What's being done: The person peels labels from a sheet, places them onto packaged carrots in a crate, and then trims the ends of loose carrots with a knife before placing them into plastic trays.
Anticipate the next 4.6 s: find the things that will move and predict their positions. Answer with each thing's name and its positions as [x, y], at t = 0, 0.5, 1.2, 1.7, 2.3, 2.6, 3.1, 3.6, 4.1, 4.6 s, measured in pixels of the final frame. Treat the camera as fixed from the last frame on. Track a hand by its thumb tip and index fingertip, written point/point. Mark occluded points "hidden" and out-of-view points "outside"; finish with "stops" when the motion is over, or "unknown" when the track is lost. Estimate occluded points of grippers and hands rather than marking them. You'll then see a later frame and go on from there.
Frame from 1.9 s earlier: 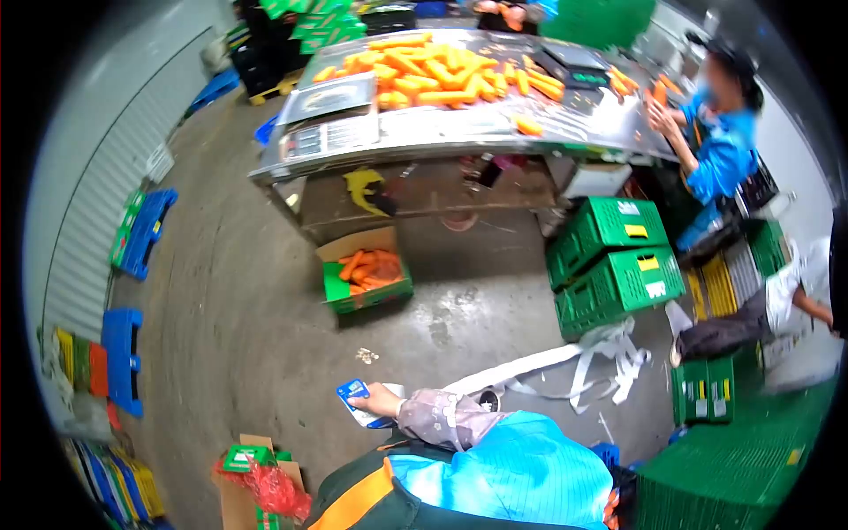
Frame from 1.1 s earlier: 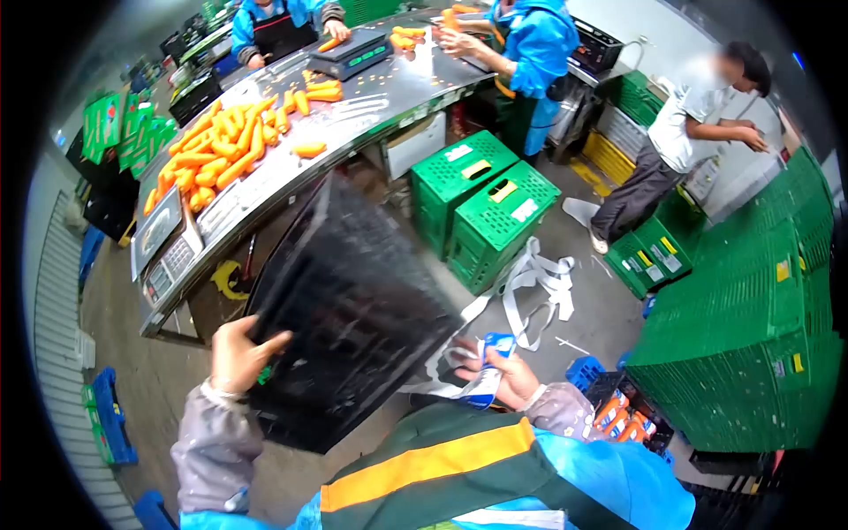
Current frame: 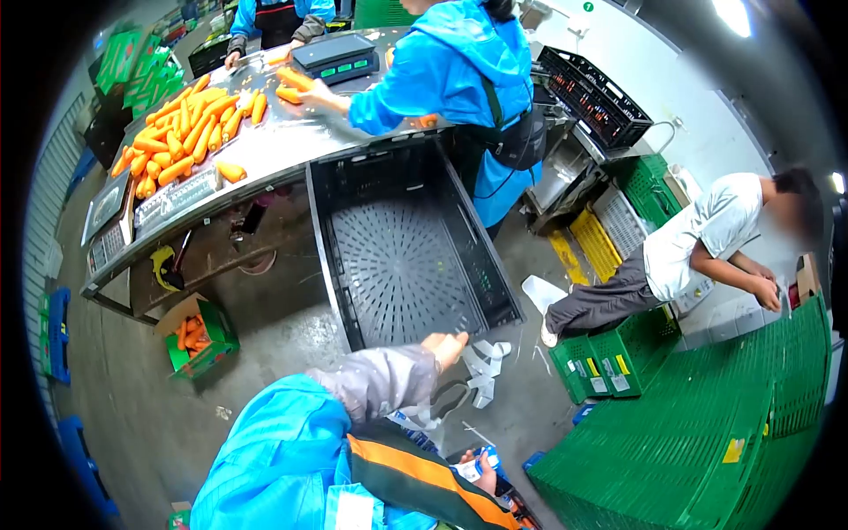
strip of blue and white labels: [477, 464] [551, 406] [473, 298] [479, 299] [514, 353] [604, 316] [557, 310] [455, 166] [455, 146] [453, 141]
left hand: [457, 348]/[459, 343] [429, 353]/[424, 327] [403, 301]/[409, 248] [469, 277]/[470, 259] [517, 344]/[510, 343] [512, 243]/[532, 235] [538, 254]/[610, 216] [369, 260]/[376, 224] [338, 490]/[339, 489] [335, 450]/[337, 445]
right hand: [487, 454]/[474, 455] [564, 393]/[559, 400] [475, 291]/[479, 285] [485, 309]/[488, 321] [524, 353]/[534, 344] [625, 306]/[621, 303] [576, 207]/[567, 200] [458, 152]/[461, 146] [448, 130]/[463, 129] [451, 131]/[466, 126]

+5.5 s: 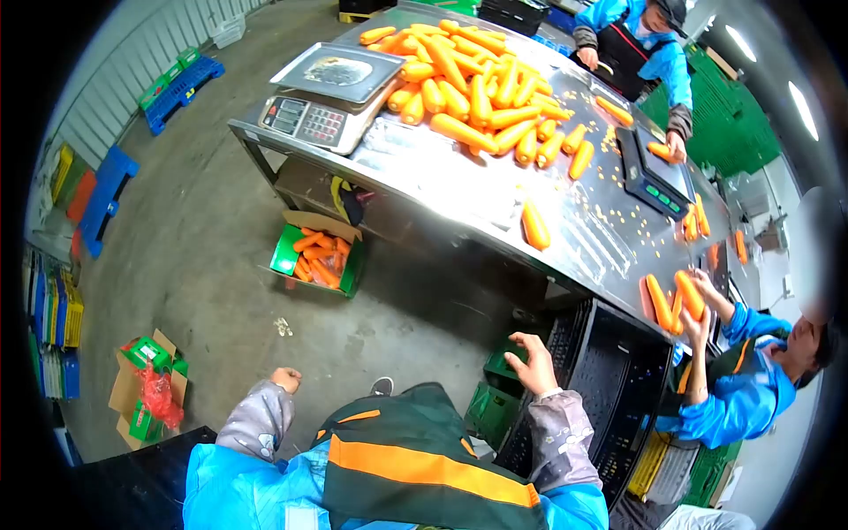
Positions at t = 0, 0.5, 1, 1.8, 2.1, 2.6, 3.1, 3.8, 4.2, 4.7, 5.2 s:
thick carrot: hidden [615, 257] [580, 239] [367, 162] [332, 217] hidden hidden hidden hidden hidden hidden
pile of loose carrots: [474, 90] [474, 90] [474, 90] [474, 90] [474, 90] [474, 90] [474, 90] [468, 80] [463, 76] [466, 84] [471, 86]
left hand: [299, 381]/[302, 377] [382, 257]/[385, 244] [447, 169]/[453, 154] [352, 149]/[367, 153] [315, 200]/[329, 208] [292, 269]/[291, 274] [334, 243]/[336, 248] [306, 270]/[303, 268] [350, 45]/[345, 27] [402, 38]/[392, 42] [469, 51]/[456, 52]
right hand: [508, 357]/[514, 339] [523, 220]/[532, 202] [590, 259]/[597, 231] [448, 183]/[440, 170] [449, 185]/[441, 175] [462, 177]/[459, 170] [474, 203]/[473, 191] [406, 107]/[411, 90] [411, 105]/[413, 89] [431, 102]/[437, 91] [503, 93]/[501, 85]

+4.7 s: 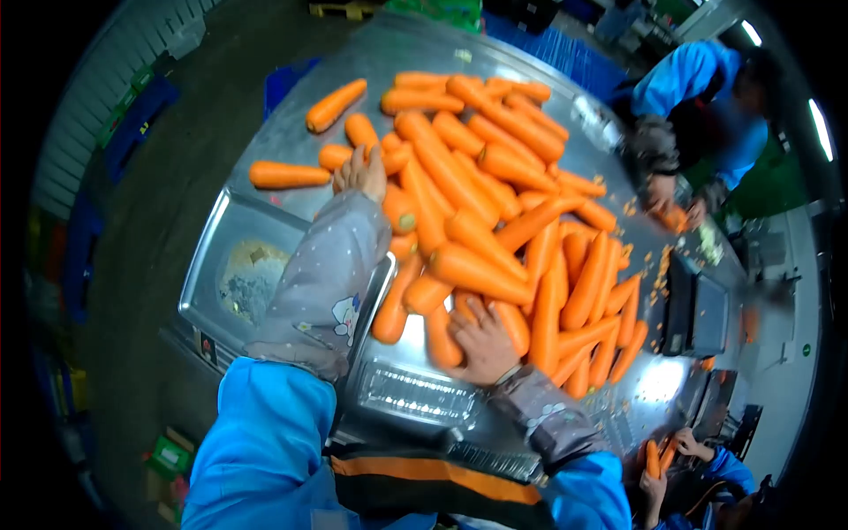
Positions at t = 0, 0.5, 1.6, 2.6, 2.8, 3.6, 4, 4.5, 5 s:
pile of loose carrots: [490, 219] [497, 209] [531, 248] stops
blunt carrot: hidden hidden [646, 381] [647, 386] [632, 462] [576, 453] [581, 457] [586, 471] [575, 474]
small curved knife: hidden hidden [687, 411] [687, 411] [687, 411] [675, 394] [672, 402] [628, 475] [608, 488]
clear plastic tray: hidden hidden [622, 467] hidden hidden [625, 450] stops
left hand: [377, 149]/[361, 143] [512, 206]/[483, 188] [532, 437]/[544, 422] [579, 450]/[582, 434] [622, 462]/[651, 447] [582, 463]/[583, 452] [588, 467]/[589, 454] [594, 479]/[592, 468] [575, 487]/[580, 474]
right hand: [445, 363]/[454, 326] [557, 313]/[556, 290] [595, 462]/[607, 446] [647, 388]/[633, 390] [636, 444]/[620, 446] [676, 403]/[678, 400] [671, 415]/[674, 413] [618, 478]/[632, 457] [612, 473]/[615, 469]

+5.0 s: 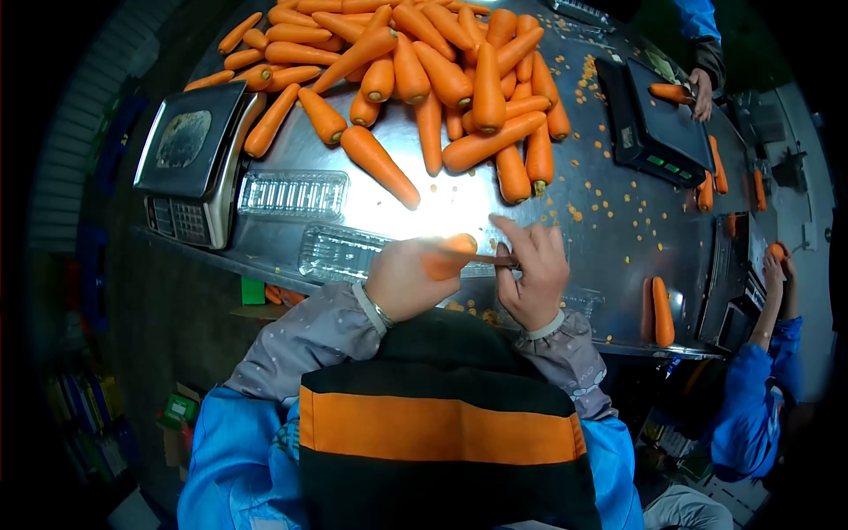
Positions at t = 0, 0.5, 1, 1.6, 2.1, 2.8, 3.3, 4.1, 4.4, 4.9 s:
blunt carrot: [448, 256] [451, 261] [452, 257] [606, 278] [605, 292] [688, 353] [634, 293] [634, 293] [624, 296] [615, 316]
tapered carrot: [661, 311] [661, 311] [661, 311] [661, 311] [661, 311] [661, 311] [663, 299] [639, 278] [616, 275] [612, 295]
small curved knife: [488, 260] [465, 242] [488, 249] [636, 282] [631, 292] [685, 369] [689, 347] [693, 312] [674, 311] [645, 308]
clear plastic tray: [554, 241] [554, 241] [554, 241] [554, 241] [554, 241] [629, 288] [621, 295] [621, 295] [623, 291] [619, 308]
left hand: [450, 278]/[454, 254] [456, 275]/[453, 254] [451, 276]/[450, 257] [542, 252]/[534, 218] [528, 294]/[521, 264] [608, 267]/[610, 263] [583, 257]/[591, 249] [620, 276]/[636, 251] [603, 279]/[612, 256] [585, 295]/[613, 269]
right hand: [511, 250]/[498, 226] [506, 249]/[490, 235] [512, 249]/[498, 237] [591, 312]/[605, 279] [595, 323]/[607, 294] [665, 366]/[677, 347] [654, 304]/[666, 290] [688, 296]/[688, 284] [629, 314]/[650, 296] [628, 333]/[645, 313]

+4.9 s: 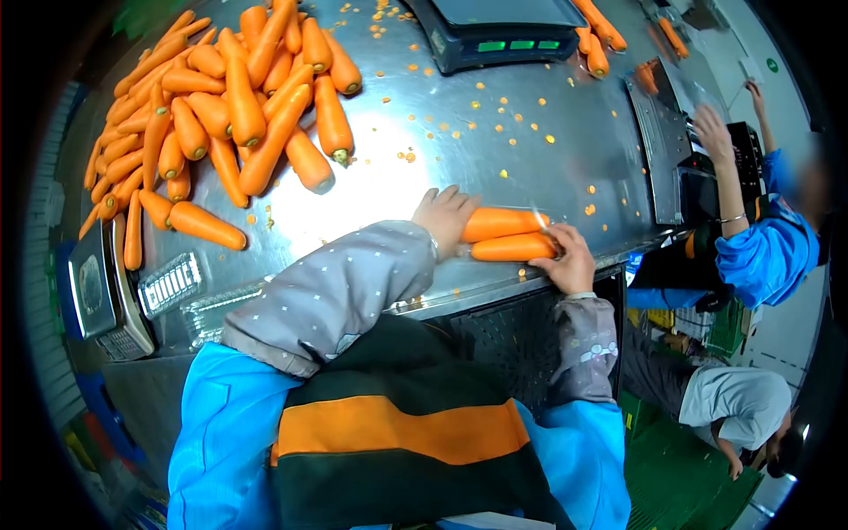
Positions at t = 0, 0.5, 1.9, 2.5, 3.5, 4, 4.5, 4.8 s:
blunt carrot: [513, 248] [594, 217] stops
tapered carrot: [504, 223] [573, 192] stops
long carrot: [274, 139] [274, 139] [262, 246] [295, 284] [92, 298] [84, 280] [363, 271] [484, 220]
small curved knife: [543, 225] [369, 270] [408, 229] [376, 210] [352, 270] [338, 265] [436, 275] [518, 258]
clear plastic tray: [509, 238] [576, 209] stops
clear plastic tray: hidden [337, 253] [445, 233] stops
left hand: [455, 242]/[476, 198] [286, 274]/[279, 242] [265, 312]/[280, 279] [284, 322]/[275, 294] unknown
right hand: [536, 262]/[548, 231] [401, 271]/[385, 256] [405, 243]/[385, 243] [410, 223]/[405, 222] [354, 287]/[339, 285] [335, 289]/[325, 285] [441, 243]/[422, 241] [534, 221]/[530, 222]

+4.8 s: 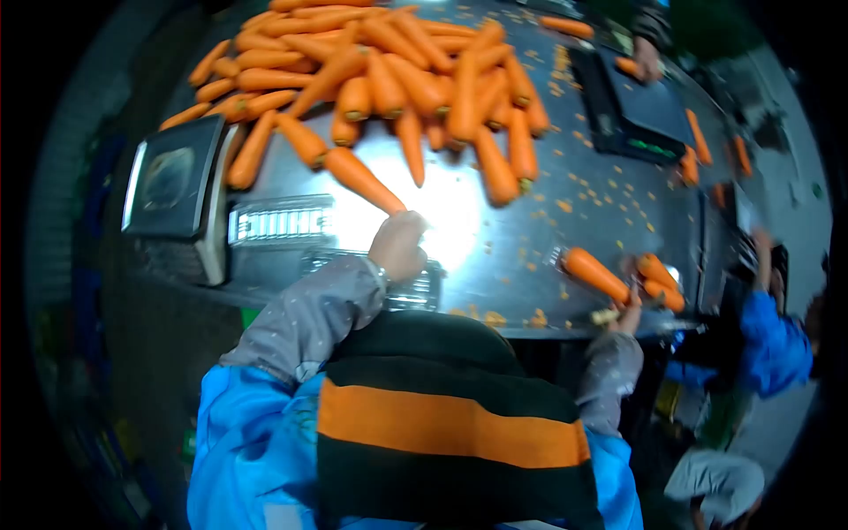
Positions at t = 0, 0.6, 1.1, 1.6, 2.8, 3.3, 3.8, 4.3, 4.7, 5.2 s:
long carrot: [596, 274] [602, 277] [602, 277] [602, 277] [602, 277] [602, 277] [604, 284] [561, 297] [558, 300] [634, 281]
long tapered carrot: [364, 182] [409, 188] [201, 170] [195, 172] [390, 249] [568, 254] [632, 268] [578, 279] [565, 282] [654, 274]
small curved knife: [616, 310] [612, 282] [576, 262] [574, 265] [455, 222] [619, 276] [664, 284] [610, 271] [602, 288] hidden
clear plastic tray: [587, 274] [587, 274] [587, 274] [587, 274] [587, 274] [587, 274] [611, 287] [574, 291] [571, 294] [644, 279]
left hand: [412, 245]/[428, 227] [407, 218]/[415, 201] [209, 176]/[203, 157] [233, 166]/[214, 114] [395, 258]/[393, 246] [602, 274]/[599, 217] [577, 284]/[597, 261] [539, 287]/[516, 252] [533, 284]/[509, 258] [585, 273]/[587, 247]
right hand: [637, 285]/[631, 285] [597, 284]/[602, 277] [551, 278]/[552, 270] [543, 278]/[545, 268] [485, 247]/[470, 238] [559, 303]/[587, 261] [637, 301]/[651, 276] [604, 302]/[607, 272] [602, 309]/[608, 283] [660, 300]/[669, 281]

